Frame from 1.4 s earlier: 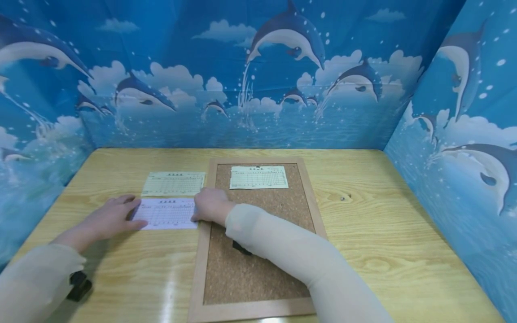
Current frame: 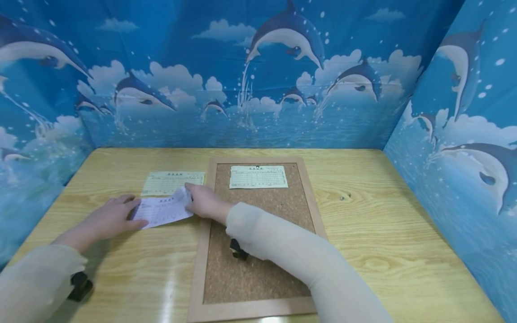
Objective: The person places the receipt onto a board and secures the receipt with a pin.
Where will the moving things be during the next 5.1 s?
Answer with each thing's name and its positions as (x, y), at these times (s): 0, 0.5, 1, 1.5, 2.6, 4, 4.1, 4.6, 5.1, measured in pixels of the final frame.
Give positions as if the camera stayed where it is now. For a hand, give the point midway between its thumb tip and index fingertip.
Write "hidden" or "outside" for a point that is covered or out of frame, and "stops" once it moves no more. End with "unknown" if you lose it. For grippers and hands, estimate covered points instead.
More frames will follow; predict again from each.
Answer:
white paper receipt: (164, 210) (166, 205) (166, 202) (167, 203) (170, 204) (177, 204) (178, 204) (181, 204) (184, 204)
left hand: (143, 213) (143, 209) (137, 201) (136, 203) (139, 203) (147, 203) (147, 203) (149, 203) (153, 203)
right hand: (185, 194) (192, 195) (194, 198) (196, 200) (202, 200) (211, 199) (212, 199) (214, 199) (218, 200)

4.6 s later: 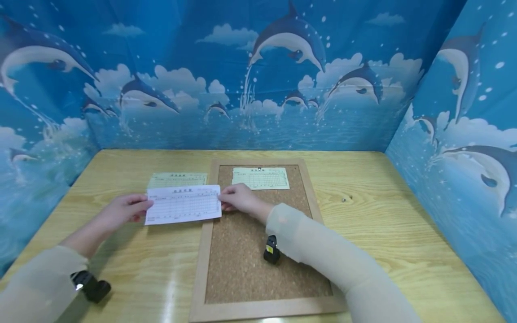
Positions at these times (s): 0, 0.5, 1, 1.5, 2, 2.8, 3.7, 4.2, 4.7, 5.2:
white paper receipt: (183, 205) (187, 204) (188, 204) (191, 204) (196, 203) (204, 201) (217, 200) (225, 200) (230, 200) (234, 201)
left hand: (152, 204) (156, 203) (157, 203) (160, 203) (164, 201) (175, 200) (188, 199) (194, 198) (199, 199) (204, 200)
right hand: (217, 200) (220, 201) (221, 200) (224, 200) (228, 199) (236, 199) (248, 197) (255, 197) (259, 198) (264, 199)

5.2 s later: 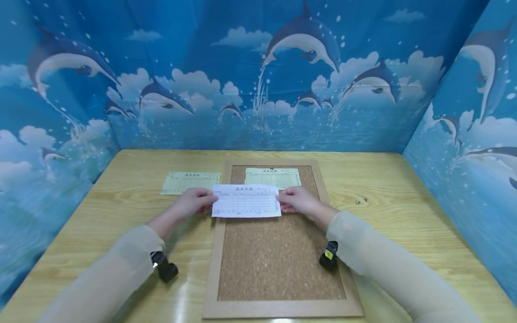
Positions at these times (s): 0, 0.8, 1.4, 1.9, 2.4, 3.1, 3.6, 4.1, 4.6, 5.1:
white paper receipt: (246, 201) (253, 202) (257, 201) (263, 202) (266, 203) (271, 203) (273, 207) stops
left hand: (217, 199) (224, 200) (227, 200) (233, 201) (237, 201) (240, 202) (243, 206) stops
right hand: (276, 200) (282, 200) (286, 199) (292, 200) (295, 201) (300, 202) (301, 203) stops

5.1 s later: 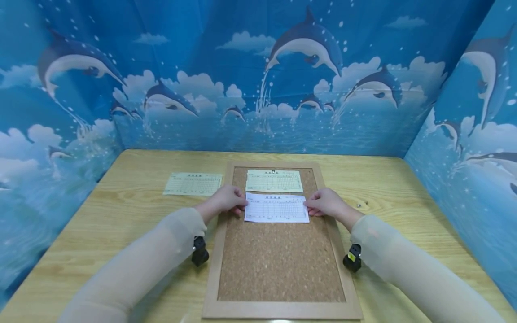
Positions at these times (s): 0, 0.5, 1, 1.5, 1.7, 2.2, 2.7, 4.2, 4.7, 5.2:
left hand: (246, 205) (245, 205) (244, 205) (247, 201) (253, 205) (257, 217) (259, 218) unknown

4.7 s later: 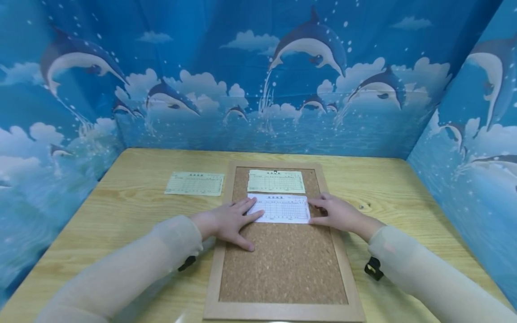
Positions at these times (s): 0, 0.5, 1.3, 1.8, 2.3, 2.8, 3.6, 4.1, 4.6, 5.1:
right hand: (307, 212) (313, 212) (323, 210) (330, 211) (334, 211) (343, 211) (355, 210) (364, 210) (374, 206) (371, 204)

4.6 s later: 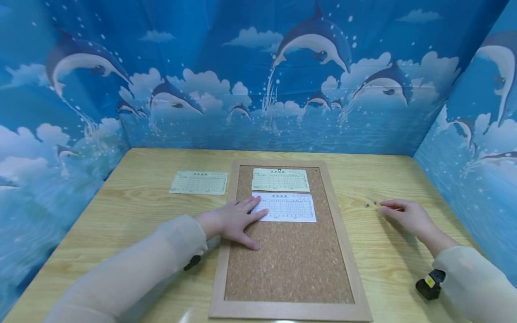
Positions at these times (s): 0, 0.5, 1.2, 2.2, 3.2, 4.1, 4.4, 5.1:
small metal pushpin: (375, 203) (375, 203) (375, 204) (374, 203) (375, 202) (372, 197) (369, 196) (349, 194)
right hand: (380, 205) (377, 203) (374, 200) (373, 201) (375, 199) (371, 195) (367, 194) (348, 192)

